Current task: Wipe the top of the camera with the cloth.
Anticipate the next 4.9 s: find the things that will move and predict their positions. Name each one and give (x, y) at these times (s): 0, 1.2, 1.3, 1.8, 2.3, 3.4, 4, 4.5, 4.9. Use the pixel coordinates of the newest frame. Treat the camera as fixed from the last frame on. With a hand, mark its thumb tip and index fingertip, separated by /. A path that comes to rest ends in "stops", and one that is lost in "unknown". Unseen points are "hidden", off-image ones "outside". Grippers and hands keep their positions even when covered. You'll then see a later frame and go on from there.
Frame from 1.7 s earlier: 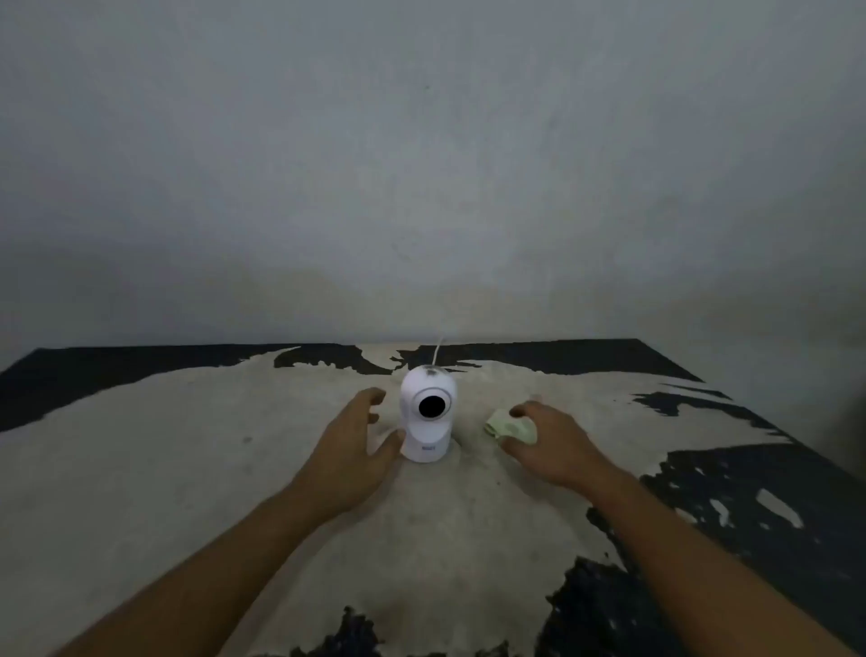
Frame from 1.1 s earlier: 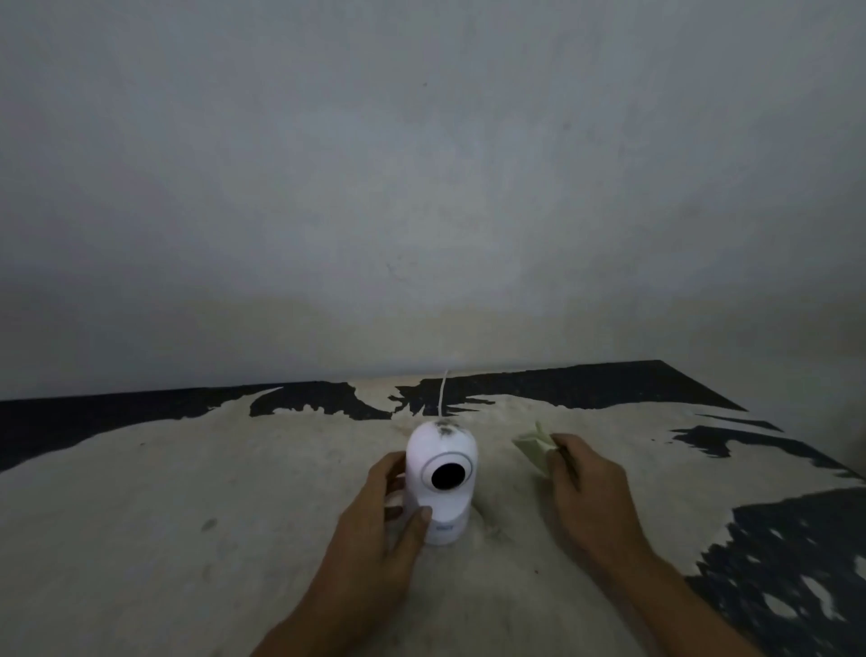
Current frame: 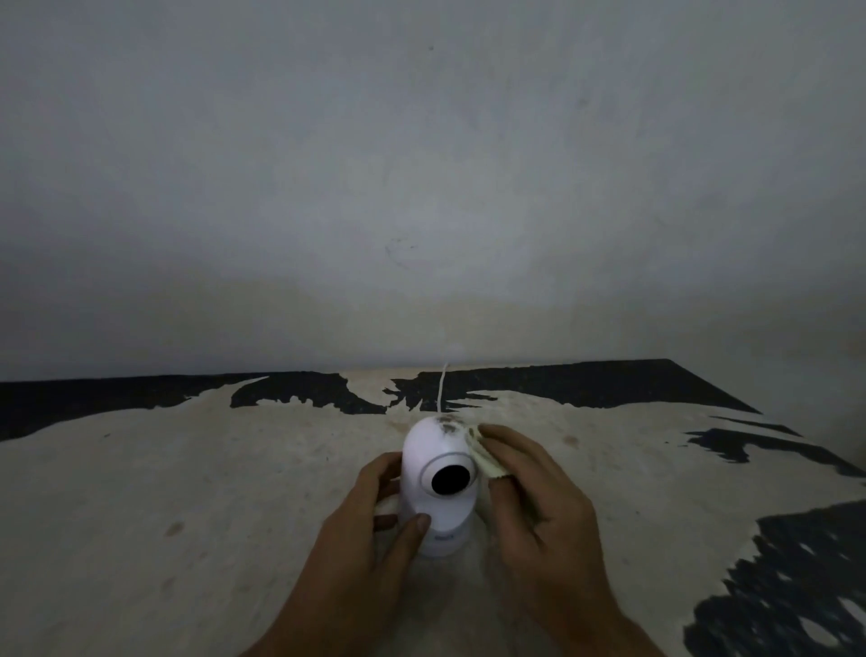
light green cloth: (487, 456) (475, 450) (466, 448) (469, 440) (468, 457) (469, 442) (487, 461) stops
right hand: (494, 474)/(478, 436) (475, 474)/(473, 435) (479, 470)/(469, 433) (493, 463)/(487, 427) (471, 467)/(469, 445) (489, 467)/(477, 431) (501, 461)/(484, 429) (494, 446)/(471, 419) (488, 449)/(463, 428)

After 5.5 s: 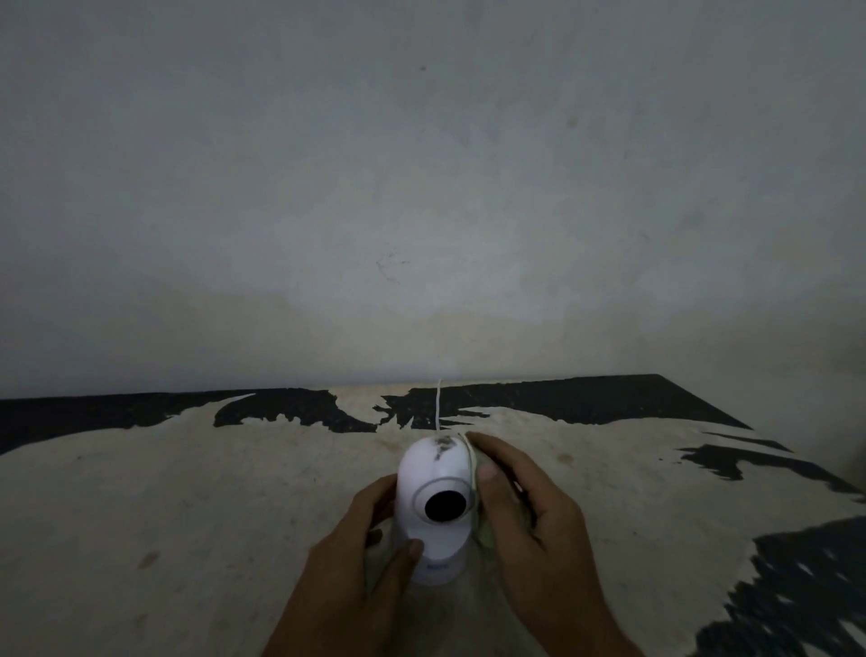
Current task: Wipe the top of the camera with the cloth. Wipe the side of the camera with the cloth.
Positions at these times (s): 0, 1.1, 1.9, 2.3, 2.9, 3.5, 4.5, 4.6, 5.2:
light green cloth: (472, 467) (503, 578) (501, 597) (510, 570) (494, 508) (490, 508) (441, 467) (449, 482) (458, 477)
left hand: (427, 525)/(400, 460) (436, 543)/(408, 478) (434, 543)/(410, 480) (434, 543)/(411, 480) (434, 540)/(410, 478) (434, 539)/(410, 481) (431, 540)/(414, 477) (433, 537)/(409, 479) (435, 534)/(410, 481)
right hand: (483, 470)/(468, 436) (472, 526)/(487, 529) (463, 536)/(480, 539) (482, 527)/(487, 522) (495, 485)/(485, 455) (506, 492)/(481, 459) (446, 518)/(419, 486) (470, 497)/(442, 469) (484, 486)/(460, 452)

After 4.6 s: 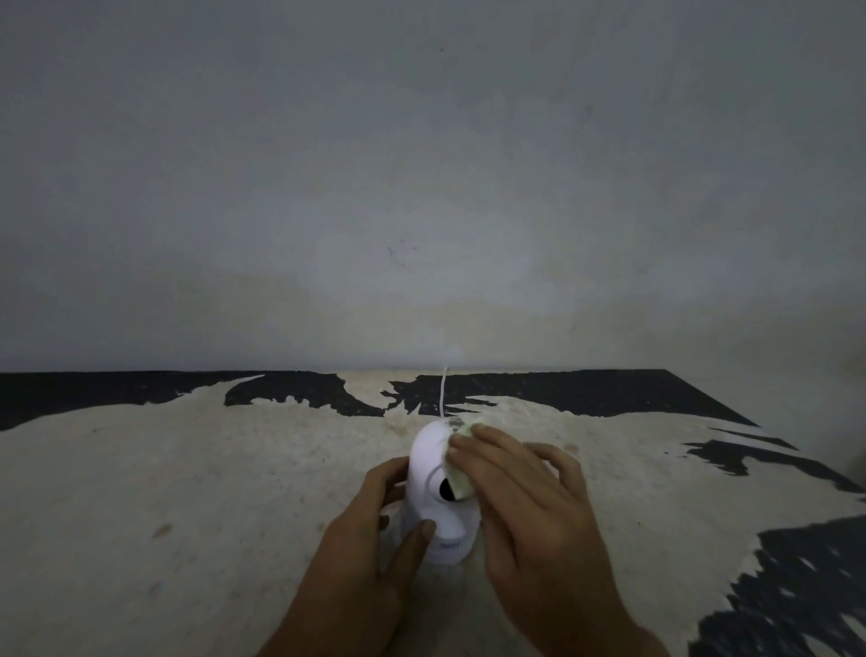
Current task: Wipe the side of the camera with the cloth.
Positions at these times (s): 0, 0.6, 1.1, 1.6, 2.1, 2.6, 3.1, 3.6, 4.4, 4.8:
light green cloth: (461, 465) (470, 460) (458, 455) (484, 446) (488, 432) (488, 434) (501, 455) (499, 473) (502, 510) (491, 457)
right hand: (483, 479)/(453, 452) (496, 469)/(472, 436) (479, 465)/(451, 445) (497, 436)/(474, 425) (502, 423)/(481, 417) (500, 427)/(477, 423) (504, 436)/(480, 431) (495, 461)/(489, 453) (502, 477)/(499, 470) (484, 458)/(476, 425)

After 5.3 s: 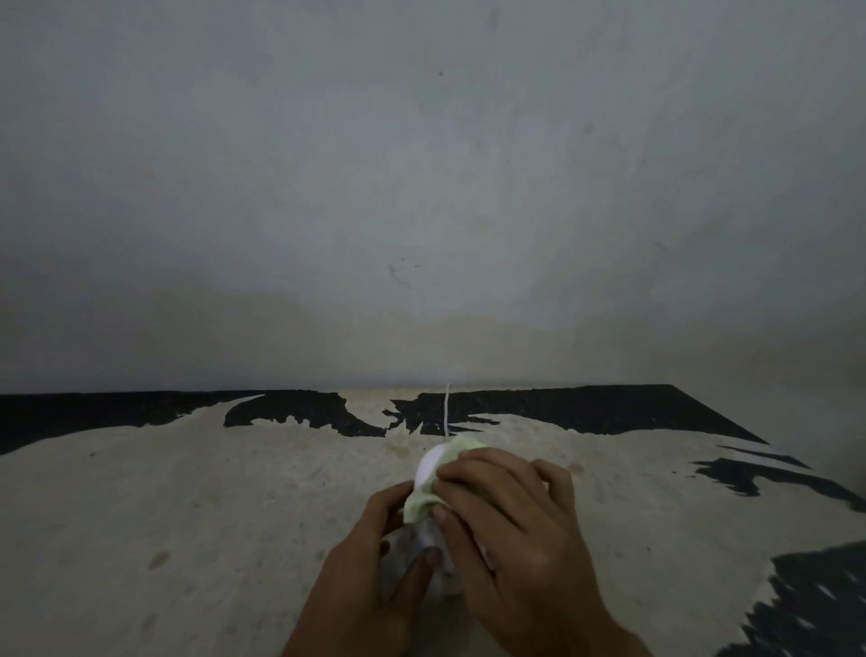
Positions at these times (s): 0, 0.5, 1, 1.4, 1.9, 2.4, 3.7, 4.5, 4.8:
light green cloth: (440, 484) (453, 479) (483, 477) (505, 523) (497, 470) (441, 480) (480, 467) (494, 470) (523, 506)
right hand: (446, 505)/(441, 485) (466, 496)/(454, 475) (496, 484)/(486, 463) (501, 466)/(482, 478) (498, 472)/(487, 450) (444, 506)/(448, 466) (498, 468)/(476, 455) (491, 478)/(491, 444) (498, 497)/(510, 489)

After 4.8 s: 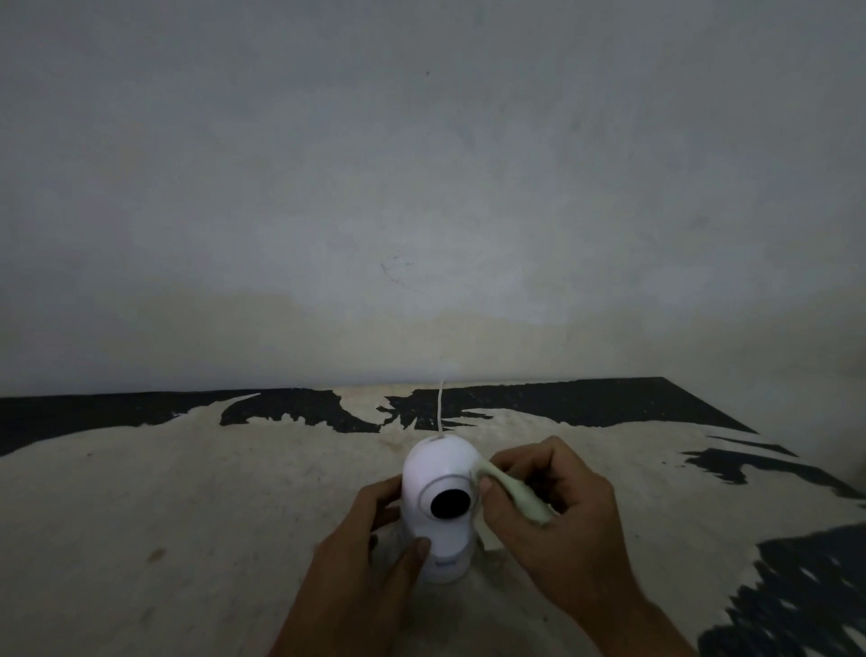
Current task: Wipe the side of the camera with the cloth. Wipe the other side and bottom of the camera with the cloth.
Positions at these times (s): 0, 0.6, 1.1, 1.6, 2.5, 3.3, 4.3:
light green cloth: (509, 494) (435, 500) (407, 470) (433, 466) (427, 476) (445, 462) (421, 479)
left hand: (436, 533)/(413, 482) (424, 502)/(425, 477) (423, 462)/(419, 432) (435, 479)/(438, 446) (432, 456)/(446, 443) (446, 469)/(454, 414) (423, 452)/(438, 424)
right hand: (485, 487)/(496, 478) (436, 496)/(447, 472) (481, 464)/(481, 439) (457, 491)/(464, 436) (458, 484)/(463, 439) (430, 540)/(451, 444) (417, 567)/(457, 442)

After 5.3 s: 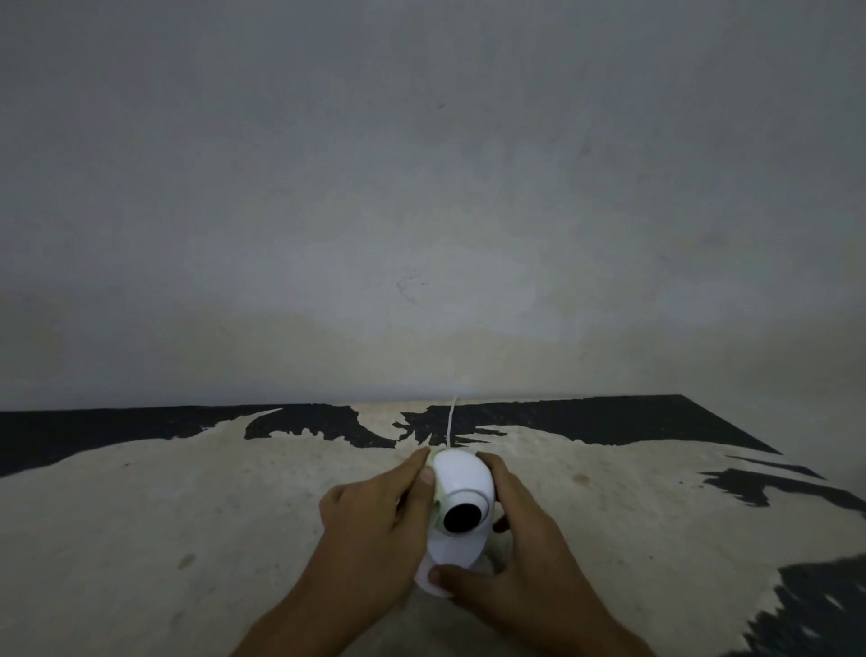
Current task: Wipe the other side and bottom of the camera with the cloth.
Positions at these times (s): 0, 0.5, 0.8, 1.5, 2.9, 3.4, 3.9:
light green cloth: (433, 488) (430, 492) (414, 508) (420, 497) (497, 474) (448, 479) (437, 511)
left hand: (432, 471)/(439, 433) (444, 505)/(449, 450) (437, 523)/(431, 459) (429, 496)/(433, 446) (483, 496)/(523, 476) (476, 542)/(453, 452) (407, 514)/(390, 454)
right hand: (422, 580)/(464, 463) (424, 570)/(454, 463) (429, 562)/(459, 456) (421, 568)/(472, 456) (440, 599)/(461, 502) (436, 587)/(456, 495) (436, 579)/(458, 490)

